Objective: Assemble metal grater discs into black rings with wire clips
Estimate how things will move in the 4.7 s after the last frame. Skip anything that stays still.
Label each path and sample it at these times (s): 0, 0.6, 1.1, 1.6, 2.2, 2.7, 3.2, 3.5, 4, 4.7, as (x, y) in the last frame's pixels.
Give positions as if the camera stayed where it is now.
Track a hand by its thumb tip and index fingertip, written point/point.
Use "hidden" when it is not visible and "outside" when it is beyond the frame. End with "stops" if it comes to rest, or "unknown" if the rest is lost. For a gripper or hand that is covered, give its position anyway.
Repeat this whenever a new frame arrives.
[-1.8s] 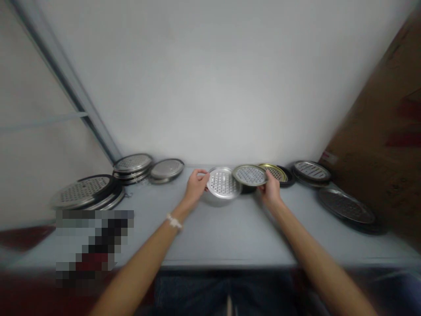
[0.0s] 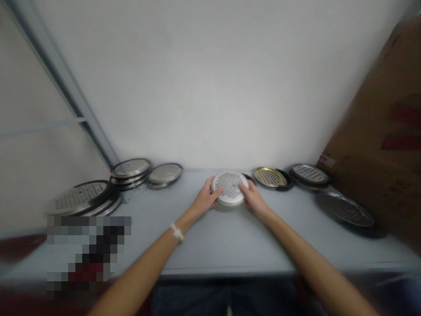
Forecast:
silver perforated metal disc: (230, 188) (230, 187) (219, 186) (226, 188) (224, 186) (223, 187) (229, 182) (229, 182) stops
black round holder: (249, 179) (249, 179) (242, 185) (241, 184) (240, 184) (238, 184) (239, 184) (242, 181) (244, 180) (247, 182)
left hand: (223, 188)/(218, 178) (224, 188)/(219, 180) (213, 182)/(211, 184) (216, 185)/(215, 182) (216, 182)/(215, 177) (218, 183)/(211, 174) (217, 180)/(215, 176) (223, 191)/(219, 178) (216, 192)/(221, 184) (217, 199)/(217, 201)
right hand: (238, 183)/(238, 183) (237, 184)/(238, 181) (249, 185)/(250, 183) (245, 191)/(245, 193) (241, 186)/(243, 179) (239, 189)/(238, 180) (249, 184)/(252, 179) (244, 186)/(246, 183) (235, 193)/(238, 190) (231, 205)/(225, 199)

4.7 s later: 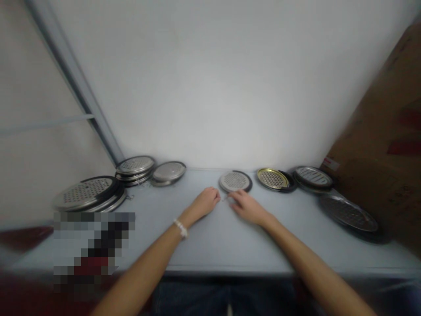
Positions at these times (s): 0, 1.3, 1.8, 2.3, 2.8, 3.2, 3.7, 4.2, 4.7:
left hand: (219, 198)/(219, 201) (226, 205)/(229, 204) (232, 201)/(231, 199) (234, 201)/(231, 199) (231, 206)/(231, 204) (231, 203)/(229, 200) (230, 195)/(226, 192) (233, 200)/(230, 195) (232, 195)/(228, 199)
right hand: (233, 205)/(227, 199) (236, 213)/(236, 218) (235, 201)/(236, 203) (230, 200)/(232, 199) (225, 208)/(227, 205) (228, 206)/(229, 206) (233, 195)/(235, 194) (234, 194)/(230, 195) (230, 197)/(231, 195)

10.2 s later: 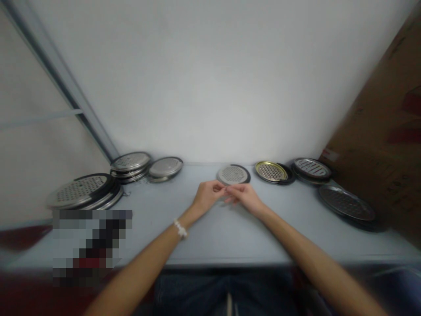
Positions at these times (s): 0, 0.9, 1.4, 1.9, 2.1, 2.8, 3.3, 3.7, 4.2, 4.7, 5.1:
right hand: (226, 188)/(223, 192) (233, 189)/(229, 189) (229, 189)/(230, 193) (230, 188)/(233, 194) (229, 189)/(231, 193) (230, 192)/(232, 196) (233, 190)/(234, 195) (233, 190)/(234, 195) (233, 191)/(234, 196) (233, 193)/(234, 197) (234, 193)/(226, 189)

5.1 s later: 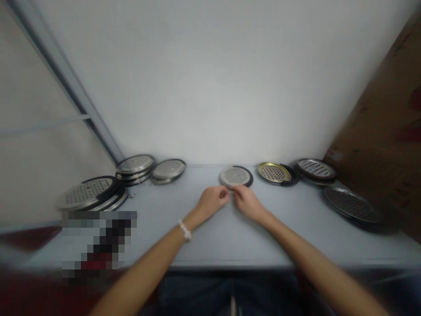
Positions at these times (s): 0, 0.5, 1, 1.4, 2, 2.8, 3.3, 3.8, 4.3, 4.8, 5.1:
right hand: (237, 195)/(228, 190) (234, 191)/(233, 194) (233, 194)/(233, 198) (235, 196)/(231, 197) (234, 187)/(234, 188) (235, 185)/(233, 187) (235, 187)/(233, 190) (235, 188)/(233, 192) (235, 189)/(232, 192) (235, 185)/(234, 188) (234, 190)/(231, 193)

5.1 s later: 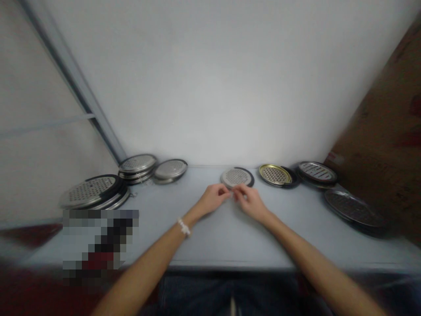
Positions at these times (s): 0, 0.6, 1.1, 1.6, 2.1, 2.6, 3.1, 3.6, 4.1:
silver perforated metal disc: (236, 178) (236, 178) (237, 179) (237, 178) (241, 160) (236, 180) (230, 201) (224, 221) (230, 210)
black round holder: (251, 177) (251, 177) (249, 177) (249, 177) (236, 176) (234, 182) (236, 205) (230, 203) (232, 194)
small wire clip: (232, 191) (234, 192) (227, 187) (225, 185) (224, 181) (225, 184) (221, 180) (218, 185) (213, 181)
left hand: (230, 194)/(230, 197) (233, 198)/(233, 197) (226, 190)/(228, 192) (224, 188)/(225, 189) (222, 184)/(224, 189) (223, 187)/(225, 191) (222, 182)/(222, 186) (218, 186)/(218, 190) (213, 183)/(213, 189)
right hand: (236, 191)/(233, 194) (236, 192)/(235, 191) (244, 190)/(245, 179) (241, 190)/(244, 185) (247, 177)/(249, 183) (242, 182)/(248, 186) (245, 186)/(241, 189) (242, 188)/(247, 184) (248, 181)/(249, 178)

